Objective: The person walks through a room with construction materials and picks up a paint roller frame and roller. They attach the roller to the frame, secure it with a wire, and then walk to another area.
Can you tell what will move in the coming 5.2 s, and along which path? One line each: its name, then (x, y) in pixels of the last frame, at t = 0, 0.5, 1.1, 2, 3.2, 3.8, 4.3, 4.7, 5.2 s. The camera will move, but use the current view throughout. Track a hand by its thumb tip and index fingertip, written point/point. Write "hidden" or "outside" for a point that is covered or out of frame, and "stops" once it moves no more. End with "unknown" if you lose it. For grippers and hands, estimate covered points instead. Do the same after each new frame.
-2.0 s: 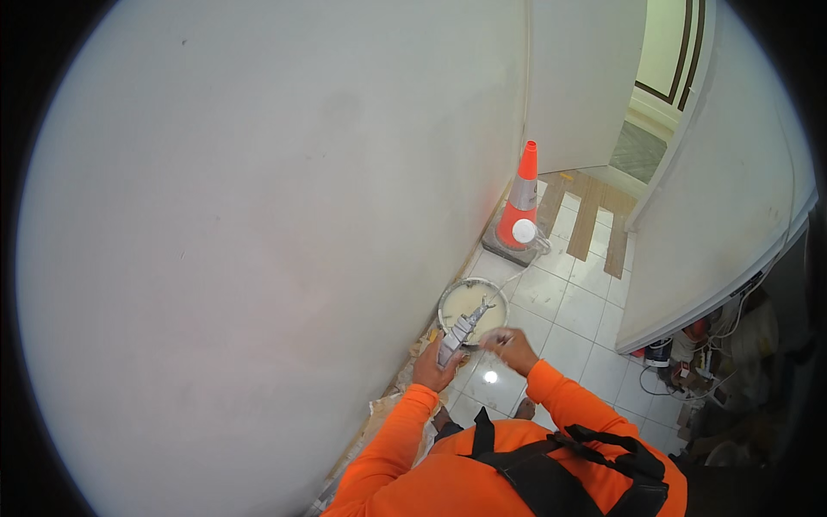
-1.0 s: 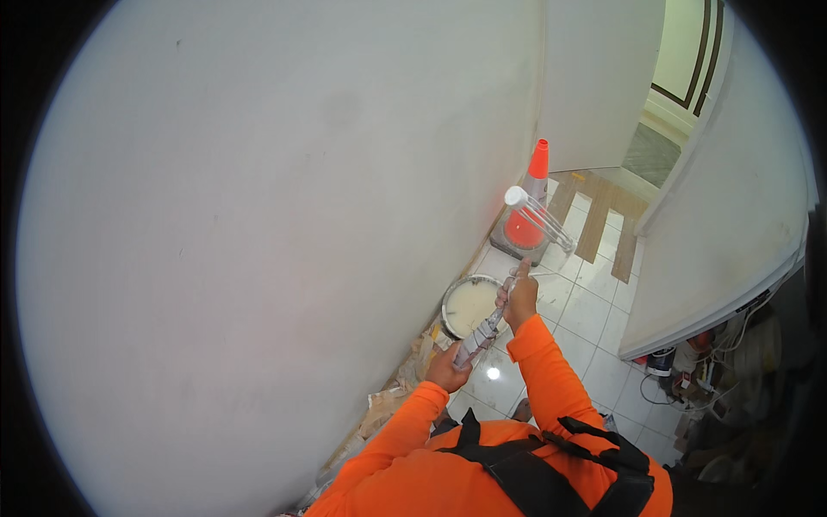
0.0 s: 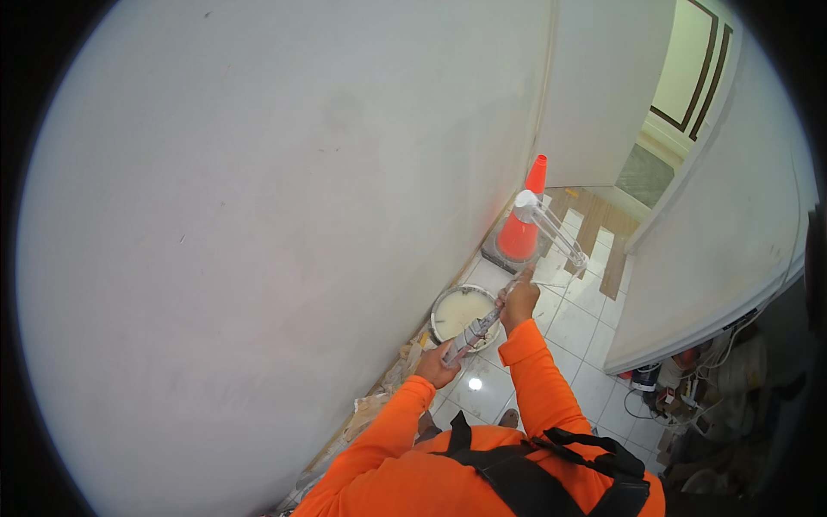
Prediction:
paint roller with wire frame: (550, 251) (549, 249) (554, 247) (550, 234) (559, 318) (486, 354) (485, 365) stops
long grey metal pole: (460, 346) (461, 352) (462, 348) (462, 351) (425, 364) (416, 370) (413, 372) (415, 362) (408, 355)
left hand: (459, 365)/(459, 338) (460, 368)/(460, 341) (463, 365)/(462, 335) (462, 364)/(460, 332) (427, 374)/(419, 353) (420, 378)/(409, 360) (418, 379)/(408, 359) (420, 371)/(412, 351) (412, 367)/(399, 346)
right hand: (533, 261)/(514, 276) (534, 259)/(515, 274) (536, 256)/(519, 274) (535, 244)/(517, 261) (558, 288)/(556, 292) (487, 343)/(483, 341) (496, 377)/(494, 380) (513, 416)/(515, 420) (539, 405)/(541, 412)

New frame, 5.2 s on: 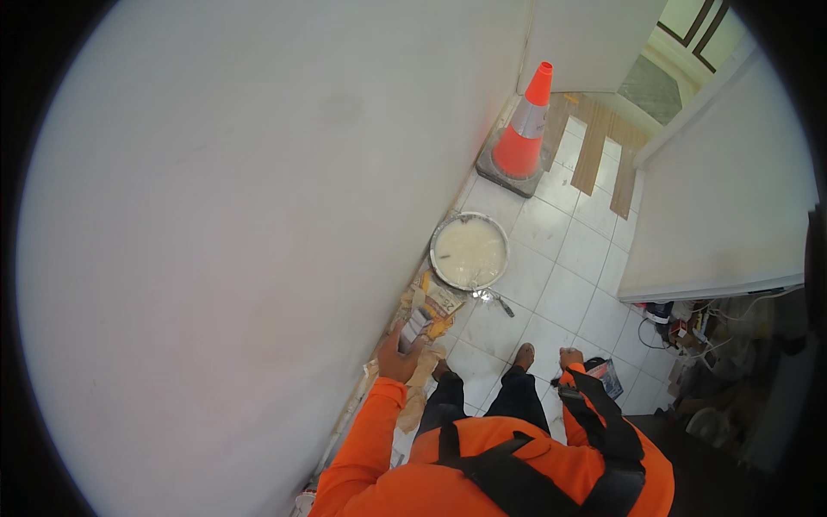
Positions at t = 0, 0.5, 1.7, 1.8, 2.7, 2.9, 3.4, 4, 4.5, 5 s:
long grey metal pole: (413, 330) (407, 324) (380, 386) (385, 399) outside outside outside outside outside hidden
left hand: (421, 343)/(401, 321) (413, 337)/(396, 312) (429, 330)/(386, 299) (443, 331)/(397, 297) outside outside outside outside outside outside
right hand: (558, 347)/(560, 353) (555, 379)/(560, 382) (428, 354)/(421, 343) (409, 376)/(401, 366) outside unknown

